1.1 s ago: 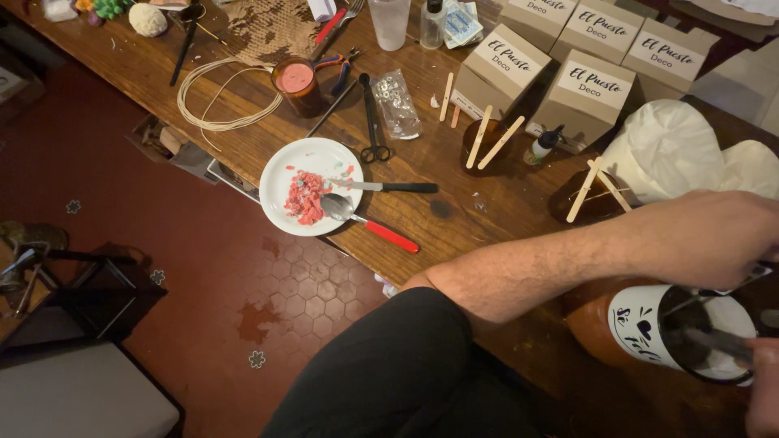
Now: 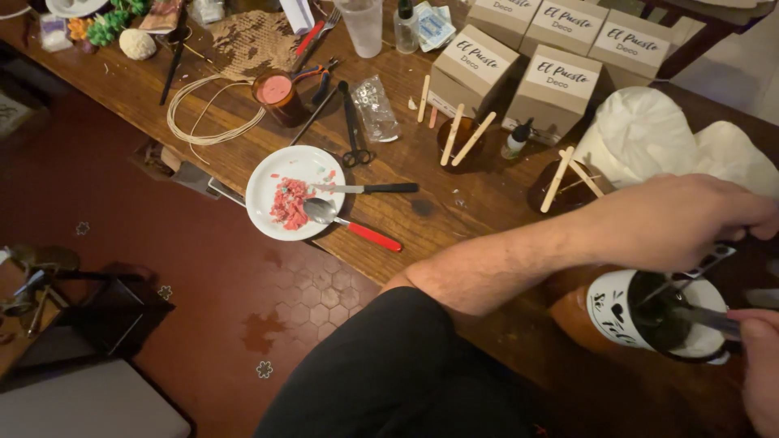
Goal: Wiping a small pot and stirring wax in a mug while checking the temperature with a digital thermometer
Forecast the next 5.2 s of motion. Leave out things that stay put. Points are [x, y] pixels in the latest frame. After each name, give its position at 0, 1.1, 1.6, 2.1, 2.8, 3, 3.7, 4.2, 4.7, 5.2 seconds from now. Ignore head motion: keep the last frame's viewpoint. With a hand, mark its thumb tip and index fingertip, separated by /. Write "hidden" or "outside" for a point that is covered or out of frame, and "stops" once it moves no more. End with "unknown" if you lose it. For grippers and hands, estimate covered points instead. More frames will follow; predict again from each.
all-metal spoon: [716, 321] [754, 324] [746, 334] [747, 334] [745, 324] [747, 330] [747, 336] [742, 346] [746, 330] [739, 351]
left hand: [701, 238]/[751, 243] [726, 229]/[762, 235] [709, 218]/[739, 223] [711, 217]/[739, 225] [712, 217]/[740, 224] [712, 217]/[740, 225] [709, 217]/[742, 224] [701, 215]/[737, 223] [704, 213]/[740, 222] [703, 211]/[741, 217]
right hand: [752, 323]/[731, 316] [760, 313]/[756, 310] [759, 325]/[750, 327] [775, 325]/[762, 327] [774, 318]/[768, 321] [775, 322]/[765, 326] [768, 327]/[760, 330] [762, 334]/[754, 335] [772, 324]/[764, 324] [753, 342]/[746, 341]

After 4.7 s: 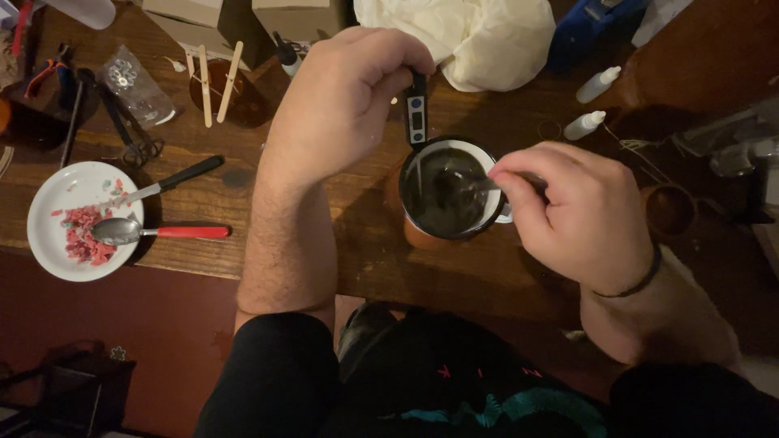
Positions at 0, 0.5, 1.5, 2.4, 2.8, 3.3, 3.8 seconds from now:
black digital probe thermometer: [416, 124] [414, 119] [416, 122] [416, 123] [416, 123] [411, 120] [402, 114]
all-metal spoon: [487, 184] [482, 209] [478, 215] [480, 210] [497, 181] [515, 142] [495, 152]
left hand: [395, 75]/[425, 70] [392, 73]/[422, 64] [394, 76]/[423, 67] [398, 80]/[424, 68] [395, 79]/[424, 70] [395, 68]/[421, 63] [378, 65]/[408, 57]
right hand: [504, 168]/[499, 171] [488, 194]/[486, 196] [487, 200]/[481, 203] [490, 194]/[486, 195] [516, 159]/[507, 165] [540, 112]/[521, 122] [514, 116]/[503, 131]

